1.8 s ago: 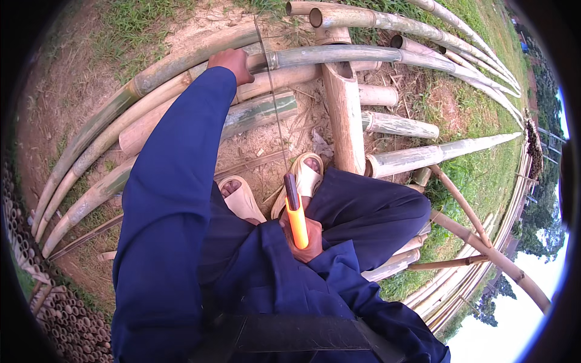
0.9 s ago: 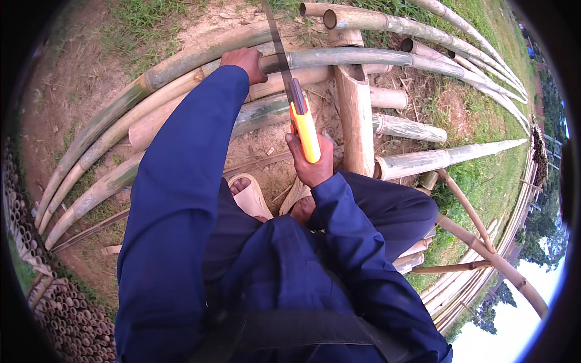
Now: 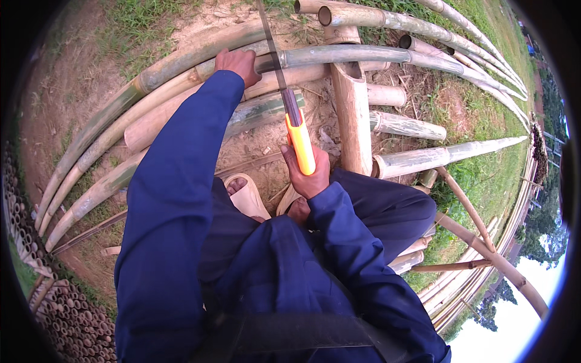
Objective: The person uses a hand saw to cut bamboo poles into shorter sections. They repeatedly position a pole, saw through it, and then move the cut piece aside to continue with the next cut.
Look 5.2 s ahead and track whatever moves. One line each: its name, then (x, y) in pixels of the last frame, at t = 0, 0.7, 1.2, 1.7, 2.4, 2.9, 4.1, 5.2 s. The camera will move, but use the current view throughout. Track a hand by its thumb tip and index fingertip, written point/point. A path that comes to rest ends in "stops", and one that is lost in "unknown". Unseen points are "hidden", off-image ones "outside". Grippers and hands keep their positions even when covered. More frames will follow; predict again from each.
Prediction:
hand saw with orange handle: (288, 95) (302, 156) (301, 151) (297, 134) (301, 154) (301, 148) (295, 128) (293, 112)
right hand: (283, 148)/(289, 153) (305, 214)/(306, 206) (305, 208)/(306, 198) (302, 191)/(304, 185) (303, 214)/(306, 208) (303, 196)/(307, 191) (296, 187)/(300, 185) (296, 166)/(301, 163)

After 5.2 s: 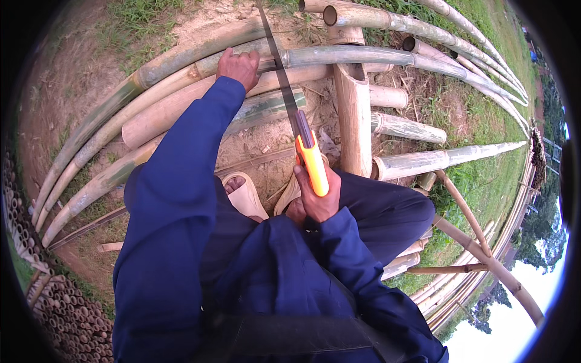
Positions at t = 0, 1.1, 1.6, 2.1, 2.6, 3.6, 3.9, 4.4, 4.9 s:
hand saw with orange handle: (295, 113) (293, 118) (297, 137) (301, 155) (302, 151) (293, 124) (294, 128) (300, 139) (287, 98)
right hand: (296, 168)/(301, 165) (294, 176)/(299, 169) (298, 197)/(302, 189) (301, 213)/(304, 204) (304, 210)/(306, 202) (292, 174)/(295, 170) (293, 179)/(296, 176) (300, 197)/(303, 193) (290, 152)/(295, 150)

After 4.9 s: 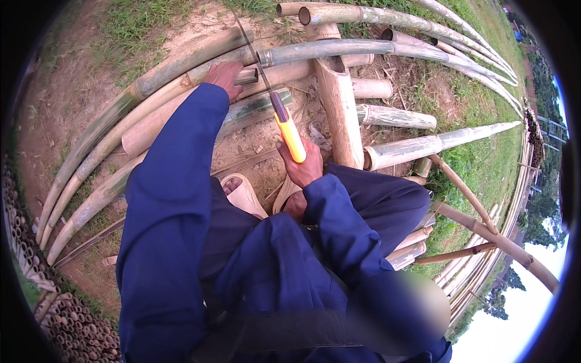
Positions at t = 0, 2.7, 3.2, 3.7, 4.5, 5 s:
hand saw with orange handle: (273, 97) (410, 127) (412, 131) (411, 125) (397, 116) (397, 114)
long green bamboo pole: (389, 48) (446, 55) (375, 58) (308, 42) (283, 48) (190, 91)
pale bamboo section: (129, 122) (63, 211) stops
left hand: (241, 87)/(238, 69) (291, 62)/(288, 43) (129, 141)/(125, 118) (67, 145)/(58, 122) (295, 59)/(295, 47) (112, 158)/(103, 130)
right hand: (281, 148)/(285, 146) (375, 158)/(379, 152) (374, 147)/(378, 140) (380, 141)/(385, 133) (385, 124)/(391, 116) (382, 110)/(388, 101)

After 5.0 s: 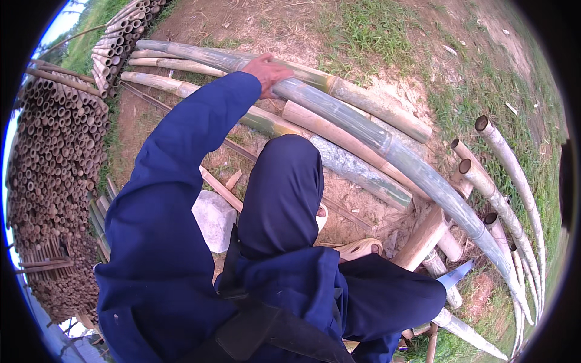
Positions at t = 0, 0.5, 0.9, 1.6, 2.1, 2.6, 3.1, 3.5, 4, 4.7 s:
hand saw with orange handle: (451, 278) (447, 281) (445, 298) stops
long green bamboo pole: (386, 145) (384, 142) (413, 168) (370, 155) stops
long thin bamboo measuring strip: (236, 147) (236, 147) (236, 147) (211, 141) (227, 132) (234, 99) (238, 103) (235, 90) (258, 92) (262, 89)
left hand: (272, 97)/(290, 75) (260, 89)/(269, 66) (325, 111)/(331, 85) (262, 145)/(242, 155) (264, 139)/(256, 141) (292, 107)/(289, 108) (304, 105)/(303, 104) (301, 95)/(299, 95) (316, 97)/(315, 96) (293, 81)/(291, 81)
right hand: (441, 266)/(450, 264) (427, 297)/(436, 296) (462, 304)/(464, 300) (345, 215)/(351, 207) (365, 216)/(370, 203) (404, 207)/(409, 191) (431, 208)/(437, 190) (429, 201)/(435, 183) (448, 206)/(455, 187) (434, 189)/(439, 171)

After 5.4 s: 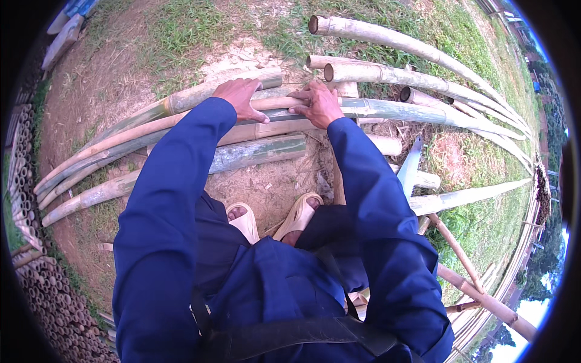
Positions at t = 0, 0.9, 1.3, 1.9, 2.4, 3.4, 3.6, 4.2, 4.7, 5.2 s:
hand saw with orange handle: (409, 172) (404, 176) (403, 180) (426, 196) (343, 185) (335, 120) (323, 160) (330, 183) (329, 191) (329, 197)
long green bamboo pole: (361, 107) (370, 107) (369, 108) (351, 108) (350, 109) (376, 115) (360, 106) (348, 111) stops
long thin bamboo measuring strip: (163, 123) (180, 118) (168, 121) (167, 119) (169, 119) (186, 117) (169, 123) (177, 123) stops
left hand: (262, 117)/(253, 90) (268, 122)/(265, 103) (240, 125)/(243, 100) (243, 123)/(244, 97) (246, 123)/(243, 103) (250, 127)/(248, 102) (243, 128)/(240, 101) stops
right hand: (292, 111)/(294, 96) (387, 206)/(389, 200) (381, 212)/(385, 206) (411, 266)/(412, 261) (341, 241)/(344, 237) (324, 165)/(327, 162) (315, 203)/(320, 193) (324, 227)/(328, 214) (325, 234)/(329, 222) (324, 242)/(328, 230)

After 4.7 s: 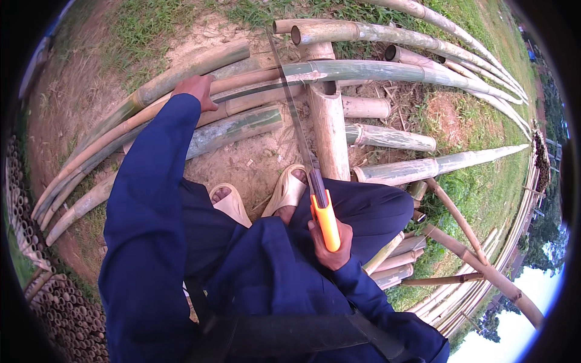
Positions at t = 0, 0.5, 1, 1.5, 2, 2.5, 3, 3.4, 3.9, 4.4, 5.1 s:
hand saw with orange handle: (309, 163) (309, 170) (309, 183) (285, 83) (287, 81) (291, 84) (298, 101) (309, 163) (312, 164) (312, 169) (304, 143)
long green bamboo pole: (318, 71) (317, 70) (345, 68) (346, 71) (323, 72) stops
long thin bamboo measuring strip: (147, 114) (148, 113) (143, 115) (148, 110) (126, 109) (129, 80) stops
left hand: (214, 107)/(210, 80) (212, 106)/(208, 81) (210, 107)/(205, 81) (222, 95)/(213, 74) (207, 69)/(184, 62) (225, 101)/(214, 77) stops
right hand: (308, 211)/(312, 197) (308, 220)/(312, 207) (307, 221)/(307, 213) (286, 134)/(292, 131) (290, 131)/(295, 134) (293, 135)/(296, 136) (300, 161)/(302, 159) (311, 217)/(313, 204) (313, 214)/(316, 203) (313, 222)/(317, 207) (308, 196)/(311, 191)

